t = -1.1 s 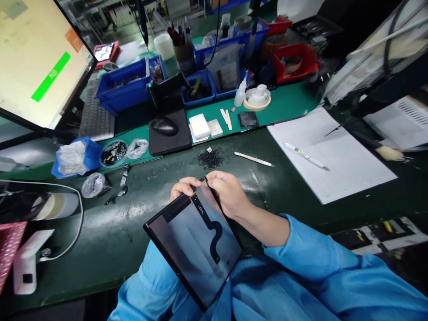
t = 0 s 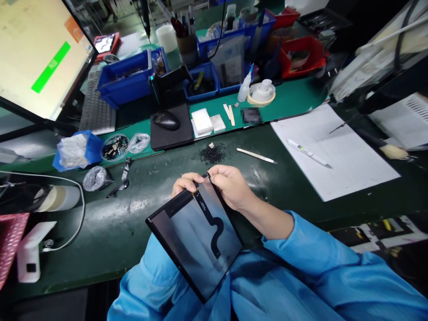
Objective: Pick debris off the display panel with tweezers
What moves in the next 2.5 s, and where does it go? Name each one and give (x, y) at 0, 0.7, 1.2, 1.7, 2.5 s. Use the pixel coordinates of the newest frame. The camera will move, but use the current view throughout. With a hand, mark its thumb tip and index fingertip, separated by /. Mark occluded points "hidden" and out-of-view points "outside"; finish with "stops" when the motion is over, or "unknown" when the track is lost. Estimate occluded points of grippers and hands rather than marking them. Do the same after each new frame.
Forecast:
left hand: (176, 186)/(196, 194) (175, 186)/(190, 192) (174, 186)/(190, 193) (173, 184)/(191, 189) (179, 178)/(195, 176)

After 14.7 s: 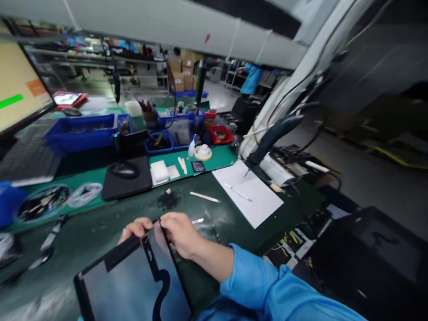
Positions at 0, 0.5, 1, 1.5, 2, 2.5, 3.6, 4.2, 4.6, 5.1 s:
display panel with black flex cable: (136, 284) (154, 282) (154, 291) (154, 304) (153, 305) (149, 304) stops
left hand: (132, 227)/(145, 234) (135, 214)/(154, 217) (135, 232)/(150, 236) (131, 234)/(151, 237) (132, 235)/(152, 240) (133, 231)/(149, 239) stops
right hand: (161, 221)/(163, 226) (167, 221)/(165, 224) (168, 222)/(164, 224) stops

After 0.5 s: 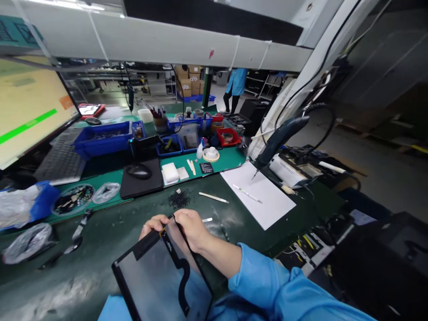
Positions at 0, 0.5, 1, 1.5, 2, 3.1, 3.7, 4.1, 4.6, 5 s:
display panel with black flex cable: (164, 276) (164, 285) (164, 297) (163, 297) (159, 295) stops
left hand: (146, 213)/(163, 216) (146, 230)/(160, 235) (142, 232)/(160, 236) (143, 232)/(161, 237) (144, 228)/(159, 237) stops

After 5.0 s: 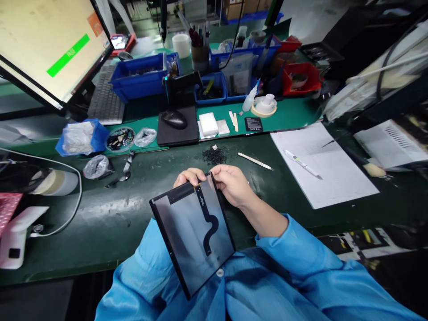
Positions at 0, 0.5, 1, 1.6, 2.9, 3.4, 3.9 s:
display panel with black flex cable: (193, 232) (193, 232) (193, 233) (192, 233) (199, 219) (197, 224) (194, 231)
left hand: (182, 175)/(197, 187) (173, 174)/(196, 186) (173, 175)/(196, 186) (172, 175)/(196, 186) (187, 181)/(203, 184) (185, 185)/(198, 187) (186, 186)/(196, 193)

